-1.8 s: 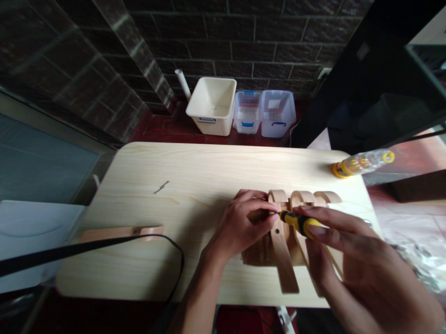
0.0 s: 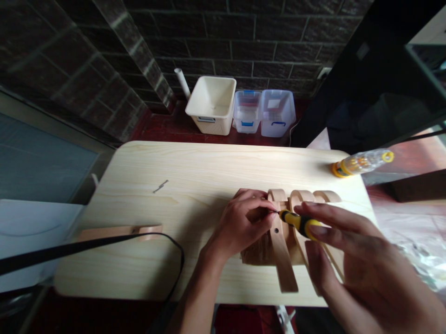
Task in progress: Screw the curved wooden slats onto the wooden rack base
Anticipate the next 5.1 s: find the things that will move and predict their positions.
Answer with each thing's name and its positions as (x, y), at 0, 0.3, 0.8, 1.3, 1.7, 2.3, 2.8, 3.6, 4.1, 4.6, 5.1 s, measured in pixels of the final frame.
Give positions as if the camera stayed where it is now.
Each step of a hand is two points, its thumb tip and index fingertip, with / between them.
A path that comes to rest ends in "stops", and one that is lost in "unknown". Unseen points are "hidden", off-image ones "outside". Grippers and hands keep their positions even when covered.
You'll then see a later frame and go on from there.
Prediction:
right hand: (306, 251)/(309, 245) (307, 249)/(308, 241) (304, 248)/(304, 237) (302, 249)/(305, 228) (303, 250)/(306, 232) (297, 252)/(306, 234) (303, 250)/(305, 234) (306, 245)/(301, 230) (311, 249)/(306, 246) (311, 248)/(307, 240) (310, 245)/(304, 232)

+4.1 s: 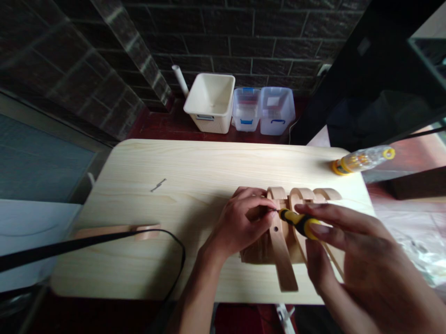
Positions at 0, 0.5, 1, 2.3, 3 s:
yellow and black screwdriver: (300, 221) (300, 221) (301, 220) (308, 223) (310, 220)
right hand: (311, 248)/(307, 245) (312, 247)/(308, 239) (310, 244)/(304, 231) (318, 251)/(328, 242) (320, 244)/(326, 234)

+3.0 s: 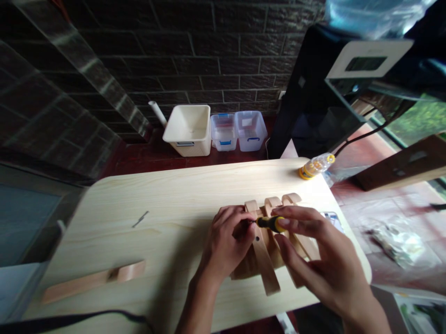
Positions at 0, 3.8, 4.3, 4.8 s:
yellow and black screwdriver: (270, 223) (257, 226) (256, 231) (261, 222)
right hand: (282, 241)/(279, 231) (265, 229)/(264, 225) (262, 231)/(257, 229) (267, 224)/(268, 220)

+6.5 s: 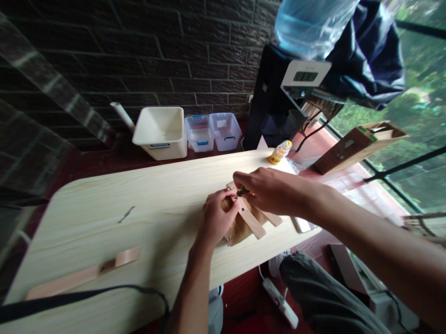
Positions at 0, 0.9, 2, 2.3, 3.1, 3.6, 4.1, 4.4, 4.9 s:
yellow and black screwdriver: hidden (242, 192) (251, 200) (256, 197) stops
left hand: (235, 200)/(235, 193) (233, 202)/(236, 200) (243, 208)/(244, 206) stops

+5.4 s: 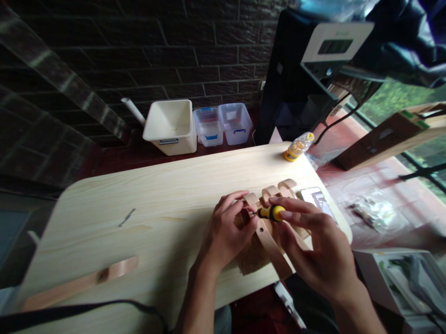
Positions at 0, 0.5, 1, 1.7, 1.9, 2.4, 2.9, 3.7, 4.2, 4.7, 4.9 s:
yellow and black screwdriver: (271, 212) (271, 213) (272, 212) (268, 215) (267, 215) (268, 214) (267, 212) (262, 210) (267, 210) (272, 213) (273, 213)
left hand: (252, 216)/(254, 213) (251, 216)/(253, 212) (208, 193)/(213, 203) (253, 216)/(257, 212) (252, 217)/(257, 211) (252, 215)/(256, 210) (250, 218)/(254, 214) (251, 217)/(255, 215) stops
right hand: (280, 230)/(279, 220) (279, 231)/(277, 224) (281, 228)/(279, 222) (277, 229)/(270, 221) (276, 230)/(269, 222) (275, 230)/(268, 221) (273, 226)/(265, 216) (267, 227)/(258, 213) (272, 228)/(265, 214) (282, 231)/(278, 221) (285, 230)/(279, 225)

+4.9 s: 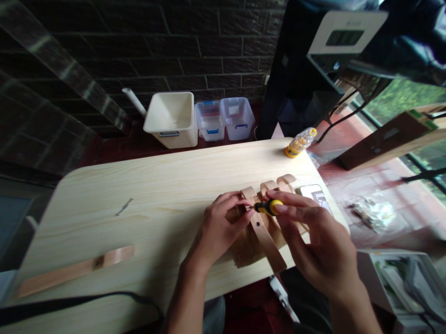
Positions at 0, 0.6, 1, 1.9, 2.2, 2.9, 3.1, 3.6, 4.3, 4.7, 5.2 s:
right hand: (280, 225)/(274, 218) (274, 223)/(270, 217) (272, 217)/(267, 210) (278, 227)/(272, 217) (278, 225)/(273, 214) (275, 227)/(270, 216) (274, 227)/(271, 217) (276, 230)/(272, 218) (279, 231)/(275, 223) (280, 228)/(276, 222) (277, 230)/(272, 224)

